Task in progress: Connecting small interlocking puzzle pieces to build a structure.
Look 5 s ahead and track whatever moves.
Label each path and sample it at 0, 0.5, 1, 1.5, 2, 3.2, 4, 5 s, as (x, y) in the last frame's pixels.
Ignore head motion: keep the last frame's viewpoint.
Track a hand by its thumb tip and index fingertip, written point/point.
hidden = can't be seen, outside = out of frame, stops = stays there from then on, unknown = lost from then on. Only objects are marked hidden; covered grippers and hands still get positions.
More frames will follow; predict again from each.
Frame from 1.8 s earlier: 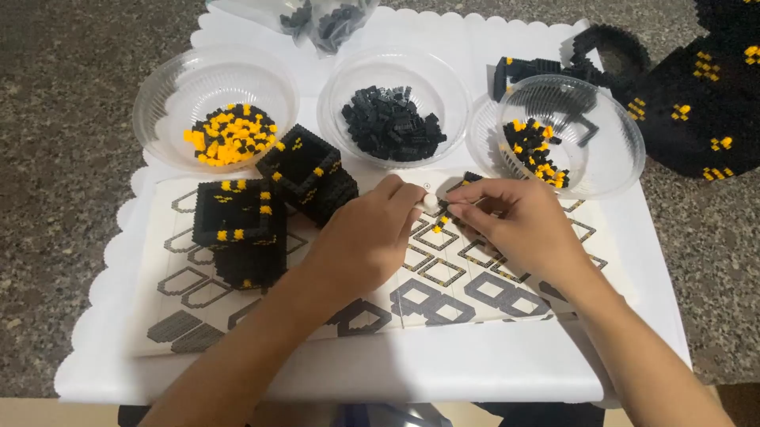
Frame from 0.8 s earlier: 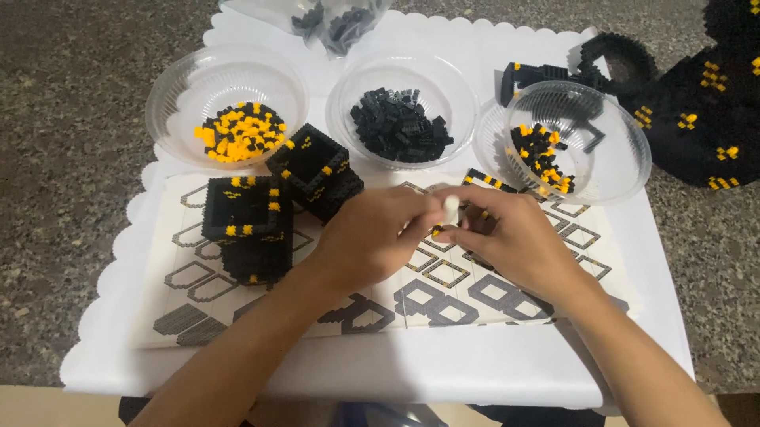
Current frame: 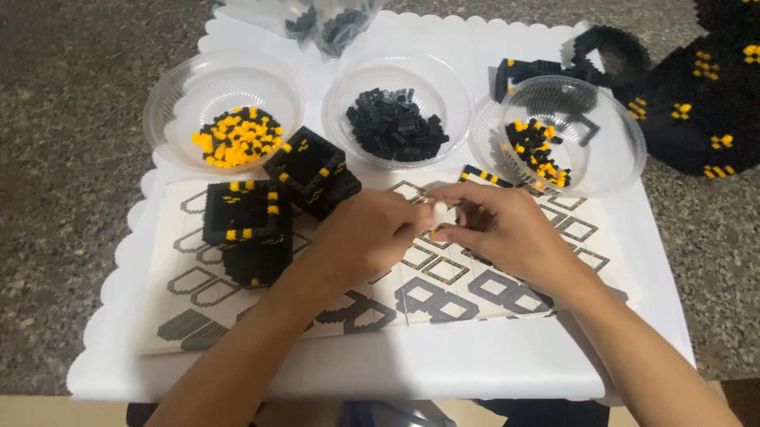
small white plastic hammer: (441, 213) (446, 210) (441, 230) (443, 234) (443, 221) (433, 205) (437, 192) hidden
black and yellow brick strip: (435, 231) (432, 236) (433, 239) (435, 241) (437, 244) (438, 232) (437, 230) (467, 191)
left hand: (424, 213)/(422, 232) (432, 211)/(428, 232) (430, 227)/(415, 249) (431, 242)/(426, 258) (437, 228)/(434, 248) (422, 208)/(422, 218) (423, 198)/(422, 204) (420, 207)/(431, 189)
right hand: (441, 234)/(432, 197) (443, 242)/(427, 205) (448, 239)/(418, 199) (467, 226)/(423, 207) (471, 223)/(428, 203) (453, 247)/(429, 199) (443, 245)/(429, 189) (473, 194)/(459, 175)

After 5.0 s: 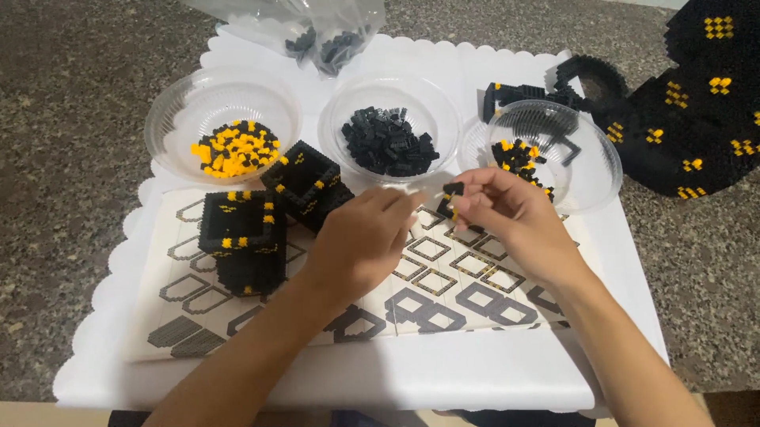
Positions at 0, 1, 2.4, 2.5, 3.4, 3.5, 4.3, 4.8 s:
black and yellow brick strip: (455, 205) (470, 188) (467, 197) (461, 202) (445, 212) (445, 213) (457, 216) (451, 218)
small black brick: hidden hidden (409, 175) (419, 180) hidden hidden hidden (436, 204)
left hand: (411, 220)/(421, 202) (404, 209)/(403, 186) (406, 180)/(421, 160) (414, 181)/(430, 169) (445, 217)/(453, 201) (445, 217)/(451, 201) (416, 184)/(422, 146) (440, 210)/(444, 194)
right hand: (461, 208)/(448, 190) (474, 187)/(468, 175) (475, 193)/(466, 168) (475, 199)/(455, 184) (454, 210)/(441, 216) (454, 211)/(443, 216) (450, 209)/(437, 214) (456, 205)/(435, 220)

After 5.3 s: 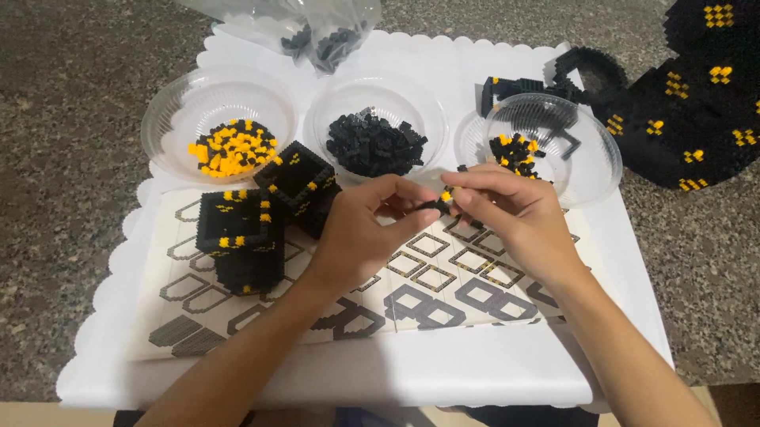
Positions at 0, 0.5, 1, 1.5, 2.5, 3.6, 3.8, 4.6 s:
black and yellow brick strip: (448, 198) (449, 192) (448, 193) (446, 195) (445, 199) (445, 198) (451, 198) (425, 236)
small black brick: (429, 205) (428, 206) (430, 206) (429, 207) (429, 212) (430, 211) (442, 214) (426, 248)
left hand: (434, 216)/(433, 199) (435, 216)/(434, 196) (437, 216)/(436, 195) (435, 219)/(434, 199) (435, 224)/(432, 205) (438, 228)/(435, 210) (440, 227)/(441, 209) (407, 210)/(405, 219)
right hand: (465, 197)/(449, 179) (457, 204)/(449, 177) (454, 203)/(447, 174) (452, 205)/(447, 174) (449, 212)/(444, 175) (455, 204)/(443, 182) (463, 200)/(453, 171) (438, 251)/(429, 205)

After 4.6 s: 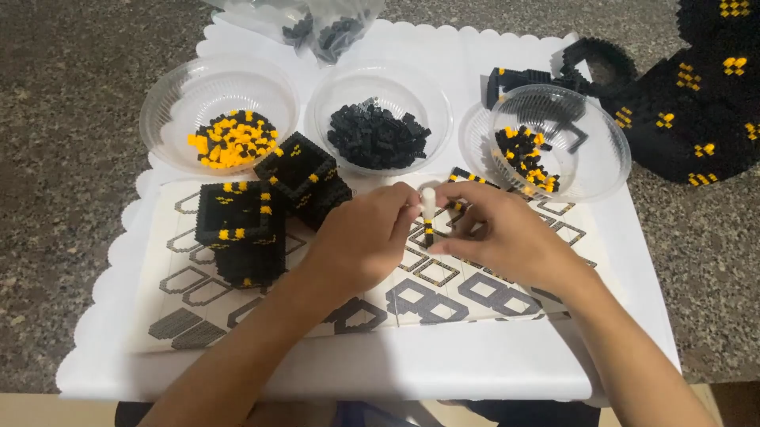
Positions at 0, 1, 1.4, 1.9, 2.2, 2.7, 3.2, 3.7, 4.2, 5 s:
small white plastic hammer: (427, 202) (435, 218) (431, 215) (440, 212) (444, 212) (438, 232) (450, 226) hidden hidden (417, 190)
left hand: (411, 204)/(408, 212) (419, 218)/(408, 237) (422, 212)/(406, 231) (430, 212)/(413, 237) (432, 219)/(422, 233) (427, 237)/(418, 248) (442, 234)/(432, 243) (421, 224)/(400, 246) (417, 235)/(404, 245) (407, 194)/(404, 186)
right hand: (441, 246)/(433, 199) (435, 251)/(424, 198) (432, 250)/(423, 198) (435, 251)/(424, 200) (435, 249)/(423, 193) (440, 258)/(424, 200) (438, 259)/(426, 198) (437, 260)/(427, 199) (435, 256)/(426, 198) (435, 247)/(424, 216)

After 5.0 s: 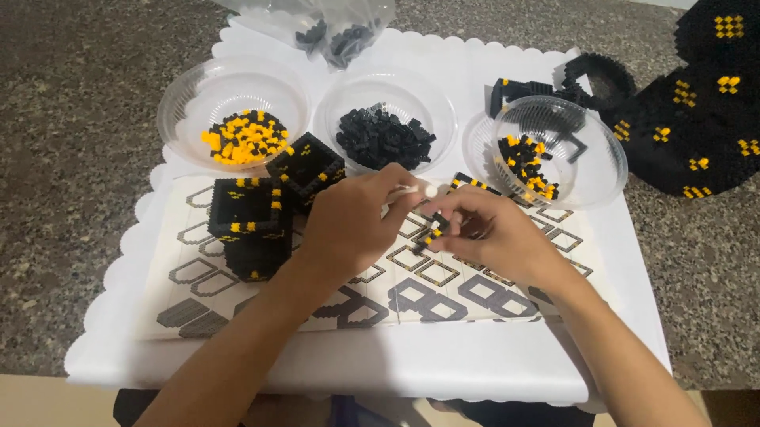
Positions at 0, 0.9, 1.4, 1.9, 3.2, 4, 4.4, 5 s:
small white plastic hammer: (423, 191) hidden hidden hidden hidden (421, 214) stops
black and yellow brick strip: (433, 232) (452, 221) (451, 219) (447, 201) (454, 201) (489, 168) (490, 167) (484, 168)
clear bowl of black bricks: (385, 125) (385, 125) (385, 125) (385, 125) (385, 125) (390, 126) (393, 132) (407, 129)
small black brick: (422, 247) (448, 238) (448, 236) (446, 224) hidden (479, 187) stops
left hand: (414, 194)/(410, 187) (442, 220)/(440, 229) (443, 223)/(442, 232) (437, 214)/(438, 222) (443, 222)/(440, 221) (388, 177)/(407, 164) (400, 193)/(430, 179) (387, 180)/(411, 165)
right hand: (438, 246)/(428, 217) (462, 214)/(452, 190) (457, 213)/(450, 187) (457, 218)/(449, 195) (488, 190)/(469, 180) (491, 177)/(487, 171) (492, 173)/(490, 168) (486, 176)/(485, 170)

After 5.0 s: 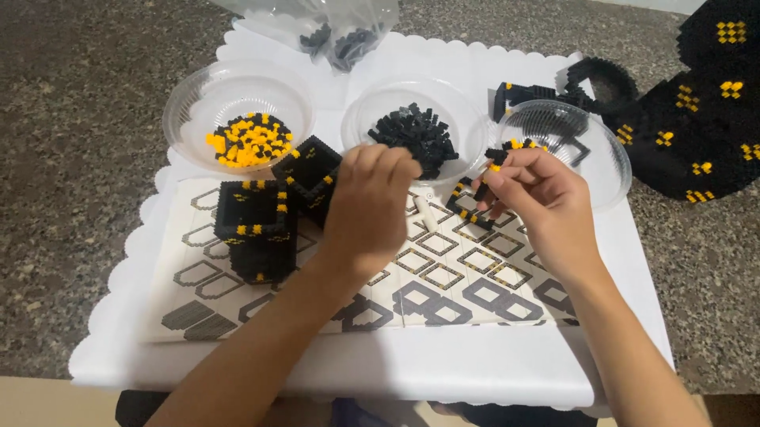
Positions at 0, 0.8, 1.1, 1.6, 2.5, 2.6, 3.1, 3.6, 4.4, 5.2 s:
black and yellow brick strip: (490, 172) (489, 174) (484, 177) (483, 177) (483, 178) (483, 178) (479, 175) (484, 175) (477, 181) (474, 185)
small black brick: (481, 191) (479, 193) (476, 196) (475, 197) (475, 198) (475, 197) (473, 198) (476, 195) (469, 203) (466, 206)
small black brick: hidden hidden hidden hidden (410, 182) (418, 182) (429, 195) (426, 193) (453, 203) (451, 207)
left hand: (392, 183)/(417, 168) (419, 186)/(420, 191) (418, 185)/(422, 180) (421, 186)/(421, 172) (424, 182)/(433, 168) (435, 191)/(439, 170) (448, 203)/(453, 183) (439, 202)/(442, 175) (449, 207)/(457, 186) (454, 216)/(457, 199)
right hand: (492, 180)/(491, 174) (490, 180)/(490, 175) (485, 184)/(485, 179) (485, 184)/(485, 178) (484, 185)/(481, 180) (485, 186)/(481, 178) (485, 193)/(481, 174) (481, 199)/(484, 169) (482, 197)/(477, 185) (481, 199)/(475, 190)

